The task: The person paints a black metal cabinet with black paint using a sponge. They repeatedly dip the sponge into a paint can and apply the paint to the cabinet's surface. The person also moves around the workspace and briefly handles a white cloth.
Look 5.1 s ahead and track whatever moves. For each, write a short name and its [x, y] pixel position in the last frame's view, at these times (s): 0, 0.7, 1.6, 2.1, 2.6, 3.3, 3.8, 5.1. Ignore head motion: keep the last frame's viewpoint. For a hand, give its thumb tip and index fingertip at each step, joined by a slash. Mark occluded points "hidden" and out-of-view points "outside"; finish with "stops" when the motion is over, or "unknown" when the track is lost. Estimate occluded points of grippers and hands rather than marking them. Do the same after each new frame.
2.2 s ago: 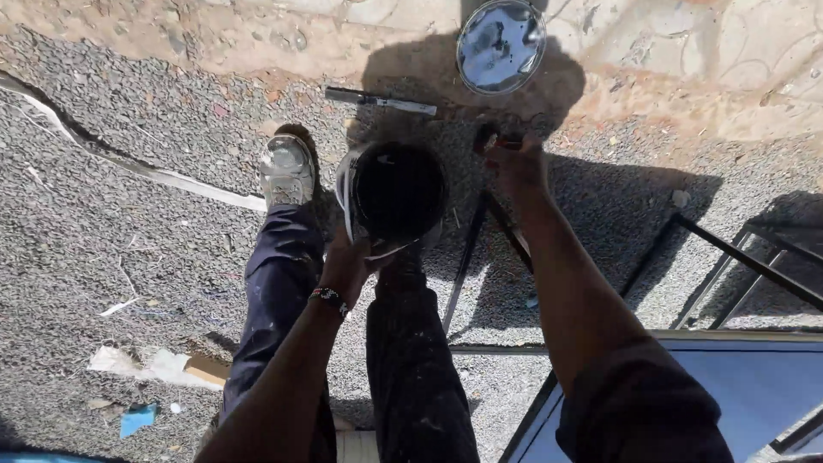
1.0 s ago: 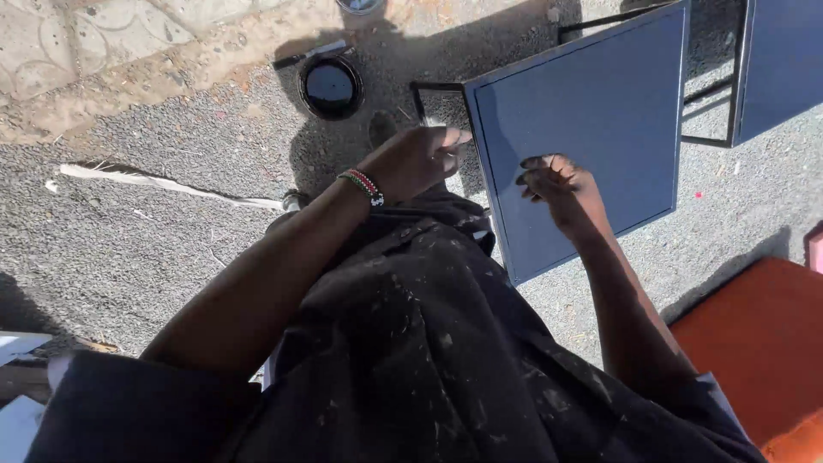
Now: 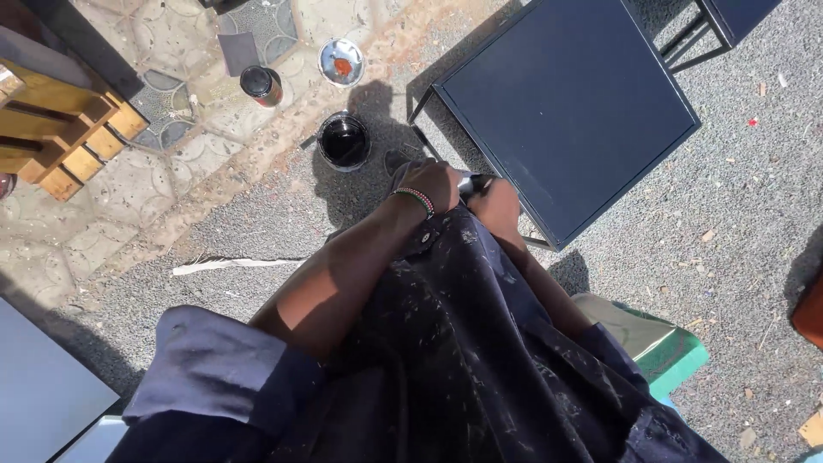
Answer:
white cloth pad: [465, 185] [472, 190] [389, 152] [520, 98] [492, 99] [476, 102] [464, 105] [436, 95]
left hand: [457, 187]/[455, 188] [453, 177]/[452, 167] [404, 158]/[391, 136] [537, 97]/[511, 86] [503, 94]/[489, 97] [485, 94]/[484, 125] [480, 106]/[470, 127] [477, 99]/[453, 98]
right hand: [477, 198]/[473, 189] [476, 197]/[474, 181] [370, 143]/[352, 111] [523, 91]/[470, 67] [495, 86]/[456, 80] [458, 95]/[413, 52] [434, 93]/[404, 61] [461, 129]/[407, 66]

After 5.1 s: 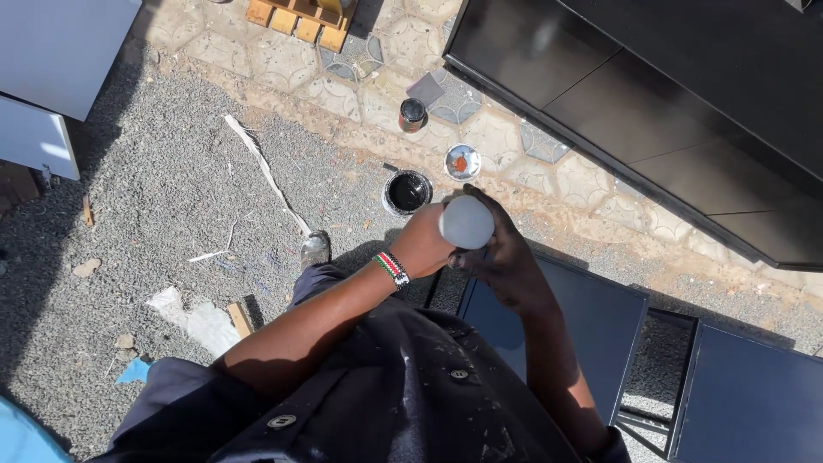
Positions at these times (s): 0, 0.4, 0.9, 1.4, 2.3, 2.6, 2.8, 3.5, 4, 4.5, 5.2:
white cloth pad: [467, 223] [496, 204] [471, 202] [469, 202] [447, 189] [434, 164] [433, 138] [503, 89] [512, 64] [464, 41] [482, 27]
left hand: [483, 253]/[475, 239] [479, 245]/[472, 225] [478, 212]/[483, 183] [474, 203]/[476, 178] [468, 200]/[464, 201] [449, 169]/[455, 171] [434, 143]/[454, 141] [492, 120]/[488, 131] outside/[541, 31] outside outside
right hand: [453, 249]/[472, 191] [487, 221]/[496, 195] [481, 218]/[480, 197] [478, 222]/[476, 215] [452, 225]/[454, 244] [458, 206]/[454, 224] [475, 180]/[470, 179] [497, 98]/[521, 79] [523, 55]/[523, 64] [477, 20]/[475, 13] outside/[500, 7]

